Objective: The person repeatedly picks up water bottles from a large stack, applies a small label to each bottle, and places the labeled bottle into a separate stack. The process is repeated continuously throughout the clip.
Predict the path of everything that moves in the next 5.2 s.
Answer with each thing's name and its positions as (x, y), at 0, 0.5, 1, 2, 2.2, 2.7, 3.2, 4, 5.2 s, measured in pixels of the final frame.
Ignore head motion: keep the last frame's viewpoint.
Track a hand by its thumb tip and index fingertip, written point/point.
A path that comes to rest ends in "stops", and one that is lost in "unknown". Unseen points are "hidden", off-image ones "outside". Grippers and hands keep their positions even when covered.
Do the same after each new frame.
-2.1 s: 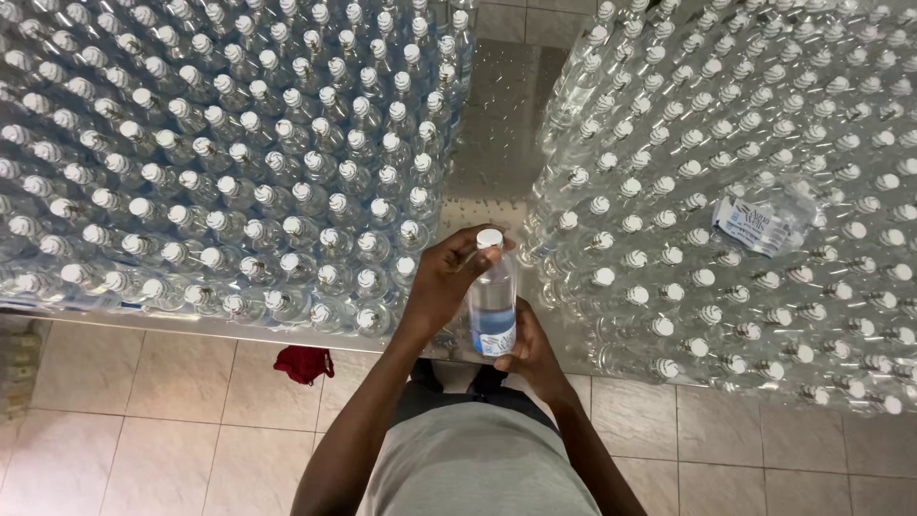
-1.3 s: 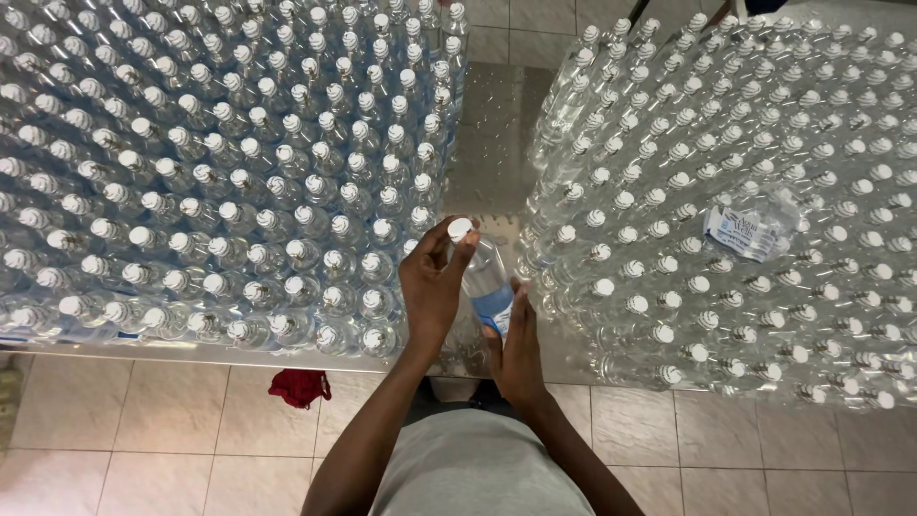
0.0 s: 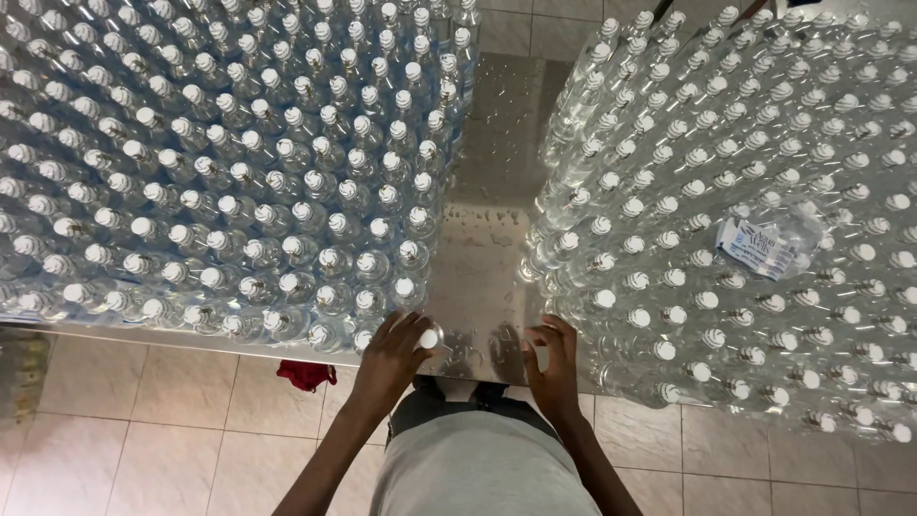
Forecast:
clear water bottle with white cap: (424, 340) (396, 335) (401, 332) (410, 326) stops
clear water bottle with white cap: (586, 302) (586, 302) (586, 302) (586, 302) (586, 302) (560, 297) (534, 292) (520, 332) (509, 318)
blue and white sleeve label: hidden hidden (742, 236) (552, 337) (538, 341) (508, 337) (485, 338) (493, 322) (513, 333)
left hand: (439, 349)/(432, 320) (417, 337)/(405, 312) (454, 338)/(455, 309) (551, 339)/(554, 315) (543, 340)/(543, 317) (512, 332)/(511, 318) (476, 319)/(479, 316) (488, 307)/(484, 307) (513, 340)/(502, 308)
right hand: (525, 343)/(529, 330) (546, 342)/(545, 325) (759, 232)/(777, 235) (562, 364)/(563, 350) (633, 401)/(667, 403) (564, 286)/(585, 261) (536, 288)/(550, 278) (497, 331)/(526, 309) (500, 359)/(539, 306)

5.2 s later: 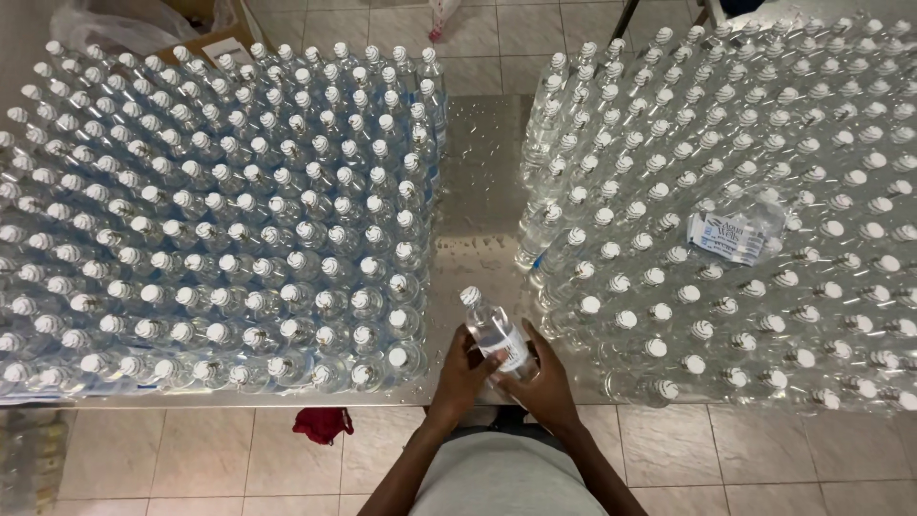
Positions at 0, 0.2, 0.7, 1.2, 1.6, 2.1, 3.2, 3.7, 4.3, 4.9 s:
clear water bottle with white cap: (499, 335) (487, 340) (470, 331) (446, 336) (434, 336) (445, 331) (497, 236) (473, 100) (463, 88) (463, 88)
blue and white sleeve label: (503, 348) (497, 360) (482, 364) (460, 370) (447, 374) (455, 370) (493, 251) (473, 108) (462, 101) (462, 101)
left hand: (503, 354)/(489, 326) (480, 335)/(452, 303) (466, 301)/(458, 272) (434, 300)/(425, 269) (423, 304)/(416, 276) (441, 307)/(433, 274) (519, 238)/(461, 189) (489, 363)/(463, 335) (503, 337)/(500, 315) (533, 342)/(540, 325)
right hand: (492, 375)/(525, 320) (480, 383)/(518, 313) (477, 380)/(470, 335) (441, 399)/(442, 357) (420, 404)/(430, 360) (428, 395)/(447, 350) (494, 224)/(503, 209) (464, 73)/(473, 65) (501, 106)/(498, 83) (727, 224)/(738, 225)

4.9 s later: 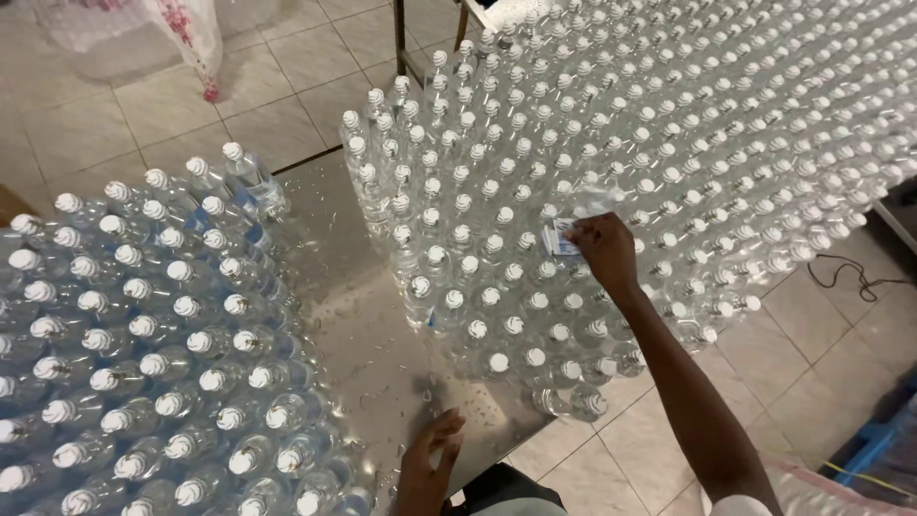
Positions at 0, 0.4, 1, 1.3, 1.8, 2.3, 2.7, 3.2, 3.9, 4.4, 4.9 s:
clear water bottle with white cap: (420, 302) (420, 302) (420, 302) (420, 302) (398, 345) (413, 435) (403, 435) (405, 433) (379, 453) (379, 439) (383, 428)
blue and white sleeve label: (562, 238) (561, 235) (422, 405) (390, 434) (384, 468) (380, 441) (355, 422) (362, 413) (403, 472) (407, 466) (413, 458)
left hand: (456, 438)/(455, 411) (445, 462)/(447, 434) (403, 446)/(406, 396) (380, 451)/(373, 424) (370, 475)/(367, 464) (355, 454)/(360, 457) (325, 432)/(332, 437) (349, 437)/(323, 415) (356, 449)/(336, 405) (341, 437)/(321, 405) (350, 424)/(333, 401)
right hand: (567, 232)/(576, 227) (563, 230)/(575, 226) (424, 452)/(417, 436) (423, 356)/(416, 351) (390, 339)/(395, 326) (399, 462)/(402, 406) (399, 455)/(404, 404) (417, 472)/(420, 419) outside/(396, 426) outside/(382, 450) (408, 502)/(401, 432)

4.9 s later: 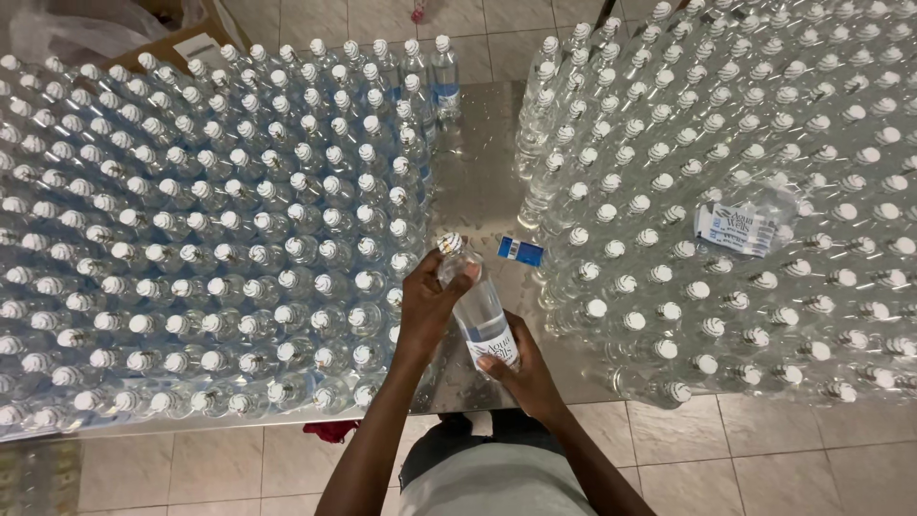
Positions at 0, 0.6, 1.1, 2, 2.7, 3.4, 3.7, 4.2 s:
clear water bottle with white cap: (479, 305) (471, 177) (454, 106) (446, 106) stops
clear water bottle with white cap: (579, 317) (579, 317) (579, 317) (579, 317) (579, 317) (574, 308) (556, 339) (513, 347)
blue and white sleeve label: (490, 344) (472, 187) (461, 161) (445, 120) stops
blue and white sleeve label: (520, 251) (520, 251) (523, 244) (492, 233) (463, 317) (478, 355) (485, 337) (483, 304)
left hand: (464, 275)/(456, 256) (495, 181)/(481, 141) (477, 93)/(457, 70) (479, 203)/(470, 168) (468, 310)/(470, 294) (488, 337)/(480, 334) (486, 315)/(485, 317) (477, 286)/(477, 289)
right hand: (481, 360)/(494, 312) (489, 252)/(501, 242) (495, 258)/(497, 259) (501, 245)/(501, 234) (528, 317)/(523, 308) (554, 311)/(589, 319) (533, 337)/(570, 342) (499, 367)/(529, 333)

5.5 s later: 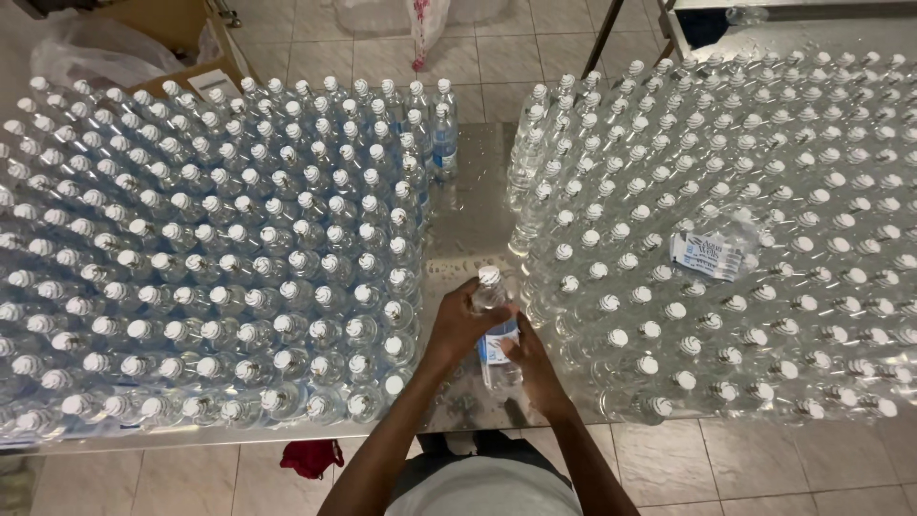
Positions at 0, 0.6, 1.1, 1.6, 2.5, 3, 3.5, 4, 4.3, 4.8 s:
clear water bottle with white cap: (497, 330) (486, 321) (486, 320) (483, 273) (445, 162) stops
clear water bottle with white cap: (550, 300) (550, 300) (550, 300) (550, 300) (550, 300) (550, 300) (550, 300) (556, 304) (549, 309) (506, 356)
blue and white sleeve label: (499, 341) (495, 354) (493, 348) (482, 284) (446, 174) stops
blue and white sleeve label: hidden hidden hidden hidden hidden (698, 248) (541, 302) (486, 341) (470, 337) (471, 302)
left hand: (498, 313)/(481, 279) (490, 287)/(481, 267) (494, 297)/(481, 265) (503, 277)/(451, 233) (517, 323)/(498, 296) (536, 336)/(527, 312) (513, 321)/(524, 301) (487, 339)/(481, 328) (472, 327)/(471, 325) (467, 300)/(464, 300)
right hand: (507, 337)/(515, 304) (484, 358)/(491, 319) (492, 357)/(494, 314) (476, 263)/(483, 254) (510, 185)/(509, 172) (708, 251)/(718, 253) (547, 317)/(542, 309) (533, 312)/(574, 312) (534, 308)/(566, 314) (502, 382)/(526, 348)

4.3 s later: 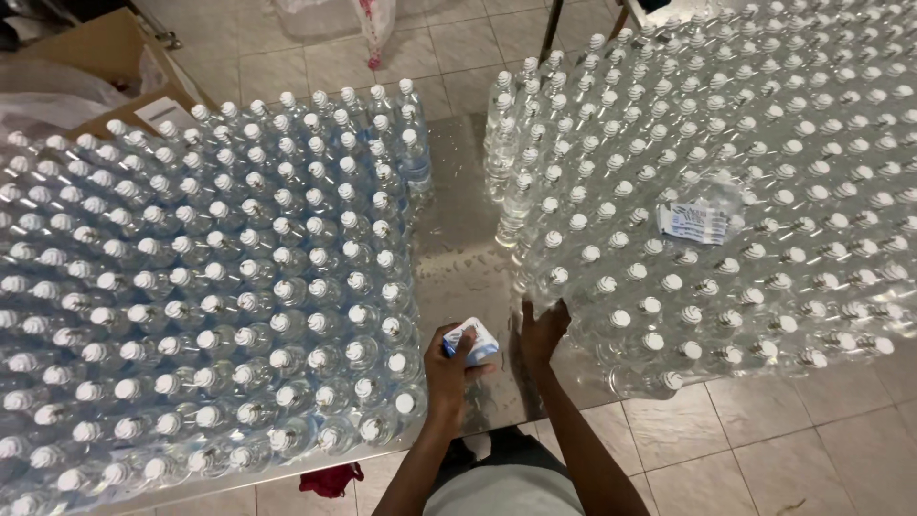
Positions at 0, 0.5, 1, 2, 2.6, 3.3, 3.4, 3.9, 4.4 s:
clear water bottle with white cap: (543, 297) (508, 353) (503, 324) (484, 320) (479, 318) (467, 268) (459, 257) (420, 185) (426, 183)
blue and white sleeve label: (470, 341) (464, 307) (497, 323) (495, 346) (494, 354) (467, 282) (462, 276) (422, 199) (428, 193)
left hand: (471, 331)/(468, 327) (460, 303)/(457, 303) (503, 324)/(470, 292) (493, 291)/(461, 251) (480, 290)/(454, 252) (493, 273)/(445, 232) (475, 273)/(423, 242) (484, 316)/(455, 289) (524, 321)/(513, 294)
right hand: (528, 298)/(560, 298) (508, 379)/(526, 341) (510, 358)/(519, 330) (483, 368)/(490, 308) (481, 378)/(493, 315) (459, 261)/(468, 253) (445, 236)/(455, 229) (415, 172)/(419, 152) (691, 213)/(708, 214)

